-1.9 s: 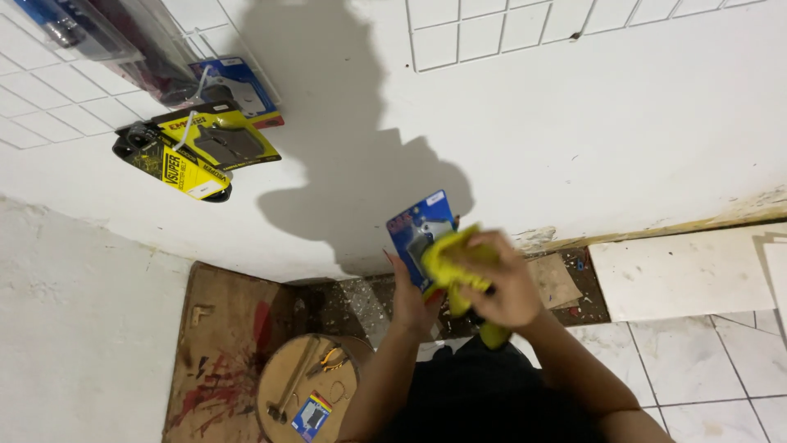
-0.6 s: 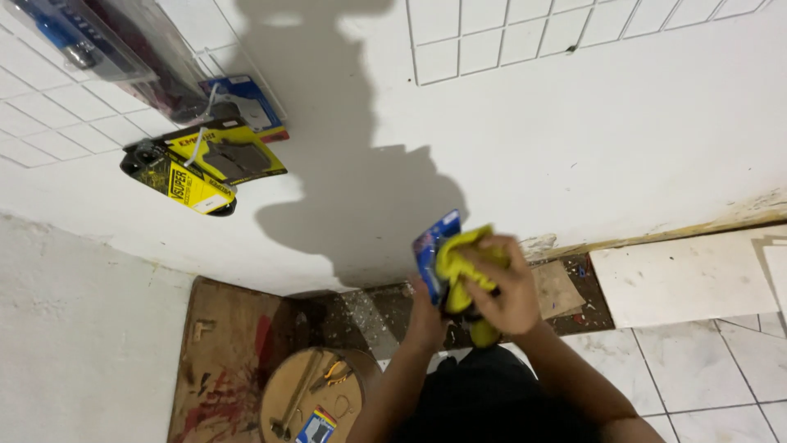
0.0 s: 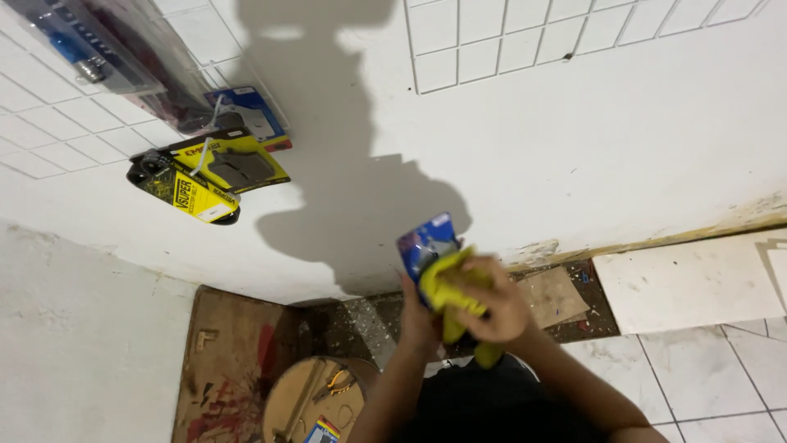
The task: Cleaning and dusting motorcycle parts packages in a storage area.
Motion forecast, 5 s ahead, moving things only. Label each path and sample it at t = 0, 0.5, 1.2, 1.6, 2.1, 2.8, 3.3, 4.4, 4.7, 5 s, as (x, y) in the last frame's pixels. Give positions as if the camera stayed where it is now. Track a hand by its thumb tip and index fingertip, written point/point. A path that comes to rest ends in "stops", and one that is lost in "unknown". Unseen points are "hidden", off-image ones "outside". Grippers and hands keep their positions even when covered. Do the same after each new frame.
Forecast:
blue OSK brake pad package: (430, 255) (429, 254) (427, 266) (447, 284) (469, 298) (453, 283) (472, 288) (460, 257) (491, 264) (470, 242)
yellow and black cleaning cloth: (455, 293) (449, 310) (531, 293) (531, 316) (527, 290) (519, 322) (524, 304) (531, 302) (545, 255) (529, 281)
left hand: (400, 264)/(443, 256) (381, 248)/(447, 237) (427, 274)/(418, 268) (446, 288)/(438, 281) (472, 310)/(463, 296) (455, 296)/(447, 286) (477, 297)/(462, 288) (461, 267)/(457, 264) (494, 276)/(487, 272) (469, 254)/(464, 245)
right hand: (448, 304)/(443, 279) (440, 319)/(431, 301) (521, 286)/(512, 265) (527, 302)/(525, 284) (520, 280)/(521, 262) (496, 308)/(497, 299) (506, 276)/(508, 286) (515, 292)/(516, 280) (534, 227)/(529, 223) (514, 261)/(511, 253)

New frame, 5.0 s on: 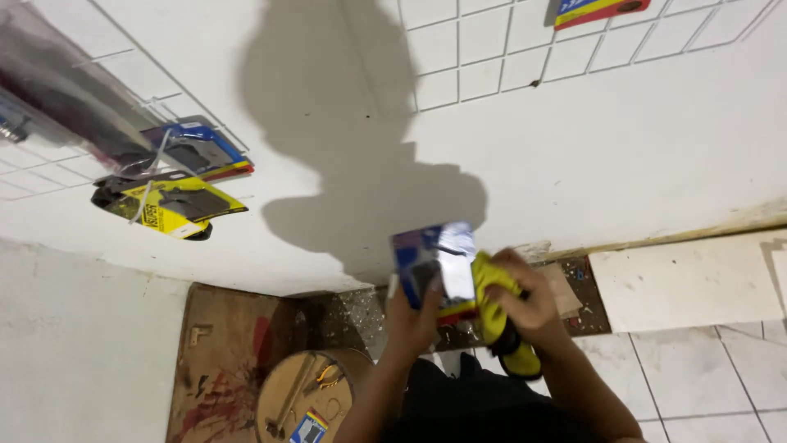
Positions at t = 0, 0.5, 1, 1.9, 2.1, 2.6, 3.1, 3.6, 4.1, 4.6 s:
blue OSK brake pad package: (438, 271) (454, 285) (420, 274) (460, 274) (451, 268) (442, 267) (443, 297) (449, 265) (464, 265) (444, 314)
yellow and black cleaning cloth: (498, 313) (505, 303) (505, 331) (504, 319) (487, 321) (466, 291) (466, 288) (442, 313) (445, 314) (469, 293)
left hand: (436, 284)/(432, 274) (457, 300)/(446, 285) (424, 281)/(413, 275) (412, 297)/(417, 269) (443, 304)/(443, 316) (437, 311)/(441, 309) (449, 319)/(447, 333) (444, 319)/(438, 309) (455, 329)/(446, 318) (457, 327)/(460, 317)
right hand: (483, 291)/(481, 283) (495, 266)/(493, 276) (494, 325)/(488, 309) (497, 279)/(496, 269) (499, 275)/(501, 271) (457, 309)/(455, 288) (457, 291)/(456, 267) (433, 339)/(433, 309) (439, 332)/(438, 308) (461, 304)/(461, 281)

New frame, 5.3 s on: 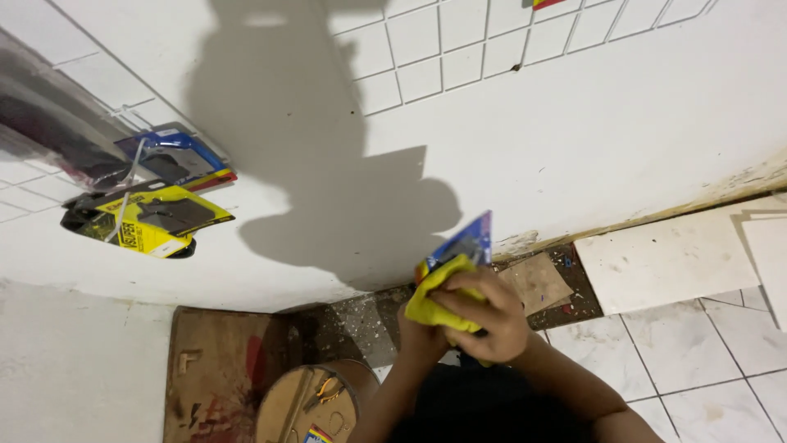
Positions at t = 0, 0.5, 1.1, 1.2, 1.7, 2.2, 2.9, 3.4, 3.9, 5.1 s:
blue OSK brake pad package: (460, 249) (439, 265) (419, 258) (413, 260) (444, 276) (454, 267) (435, 284) (466, 309) (460, 250) (420, 249)
yellow and black cleaning cloth: (443, 299) (480, 265) (501, 272) (509, 270) (481, 266) (496, 282) (514, 249) (493, 268) (448, 287) (514, 247)
left hand: (440, 305)/(443, 299) (438, 308)/(443, 295) (425, 292)/(414, 276) (430, 289)/(408, 263) (448, 308)/(439, 285) (481, 295)/(447, 251) (448, 314)/(430, 295) (457, 320)/(465, 279) (460, 318)/(454, 284) (384, 226)/(392, 229)
right hand: (440, 325)/(435, 298) (474, 272)/(479, 251) (498, 261)/(497, 237) (512, 259)/(510, 235) (471, 281)/(472, 252) (496, 306)/(473, 232) (518, 246)/(528, 231) (494, 301)/(477, 257) (449, 313)/(450, 280) (500, 229)/(508, 205)

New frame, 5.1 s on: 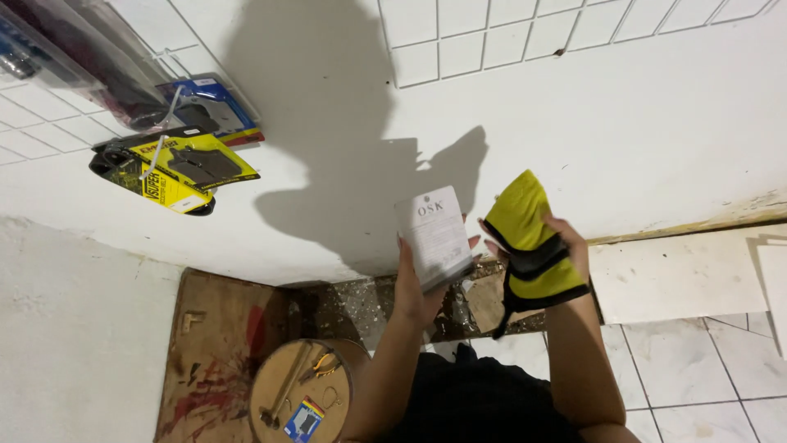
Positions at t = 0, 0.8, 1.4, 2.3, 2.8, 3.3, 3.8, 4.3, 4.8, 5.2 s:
blue OSK brake pad package: (435, 237) (438, 222) (446, 239) (453, 267) (441, 220) (417, 243) (406, 230) (405, 242) (411, 242) (411, 243)
yellow and black cleaning cloth: (530, 246) (443, 269) (485, 226) (476, 241) (443, 263) (472, 266) (451, 299) (479, 273) (462, 291) (487, 272)
left hand: (403, 210)/(409, 214) (435, 257)/(435, 239) (467, 271)/(441, 233) (465, 296)/(455, 261) (424, 274)/(442, 254) (377, 251)/(408, 247) (360, 250)/(407, 219) (365, 274)/(394, 232) (378, 271)/(395, 221) (417, 262)/(393, 227)
right hand: (519, 227)/(529, 204) (438, 294)/(430, 270) (470, 242)/(472, 211) (470, 257)/(464, 227) (424, 284)/(426, 267) (468, 282)/(454, 255) (440, 324)/(429, 298) (468, 280)/(463, 261) (444, 295)/(450, 286) (475, 278)/(475, 260)

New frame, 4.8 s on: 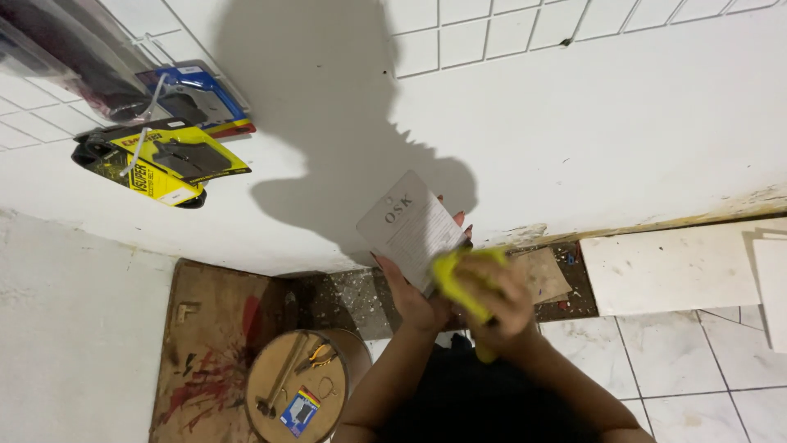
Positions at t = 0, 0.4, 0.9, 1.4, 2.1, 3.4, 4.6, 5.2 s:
yellow and black cleaning cloth: (465, 282) (490, 262) (460, 282) (457, 280) (454, 280) (449, 283) (449, 287) (462, 282)
left hand: (379, 260)/(398, 209) (420, 251)/(396, 215) (358, 249)/(426, 203) (363, 247)/(425, 201) (371, 252)/(398, 217) (361, 251)/(421, 209) (364, 251)/(400, 216) (363, 249)/(404, 206)
right hand: (446, 286)/(453, 276) (478, 269)/(478, 250) (451, 298)/(449, 281) (443, 294)/(438, 275) (444, 298)/(434, 287) (437, 310)/(427, 286) (439, 302)/(431, 287) (458, 283)/(445, 279)

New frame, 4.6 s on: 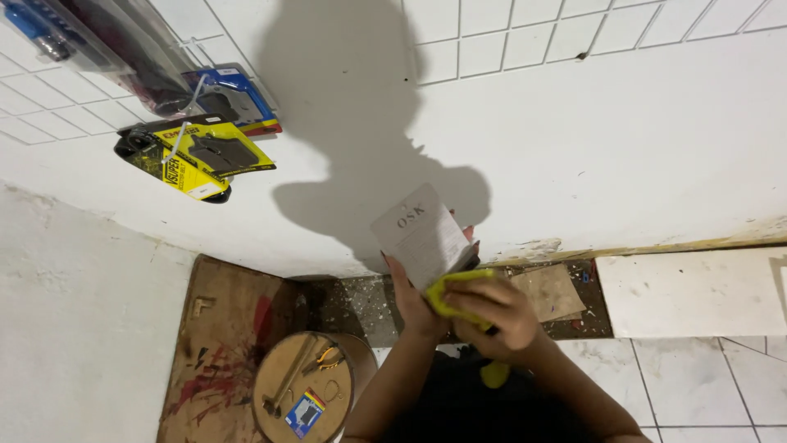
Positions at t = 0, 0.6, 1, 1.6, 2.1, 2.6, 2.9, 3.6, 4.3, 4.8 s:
blue OSK brake pad package: (424, 239) (421, 240) (437, 252) (438, 252) (436, 252) (439, 244) (435, 246) (431, 249) (448, 261) (463, 279)
yellow and black cleaning cloth: (460, 299) (473, 295) (486, 283) (481, 290) (489, 287) (463, 302) (478, 295) (486, 284) (490, 287) (492, 276)
left hand: (378, 257)/(415, 226) (378, 255)/(420, 216) (455, 290)/(435, 267) (429, 277)/(428, 285) (455, 296)/(429, 270) (408, 273)/(432, 255) (408, 269)/(418, 242) (393, 253)/(441, 229) (416, 276)/(453, 274) (443, 300)/(465, 293)
right hand: (449, 313)/(442, 298) (469, 296)/(456, 290) (475, 268)/(471, 252) (473, 289)/(474, 267) (480, 286)/(473, 273) (454, 321)/(446, 308) (469, 302)/(461, 291) (478, 285)/(470, 271) (476, 279)/(473, 260) (487, 264)/(492, 247)

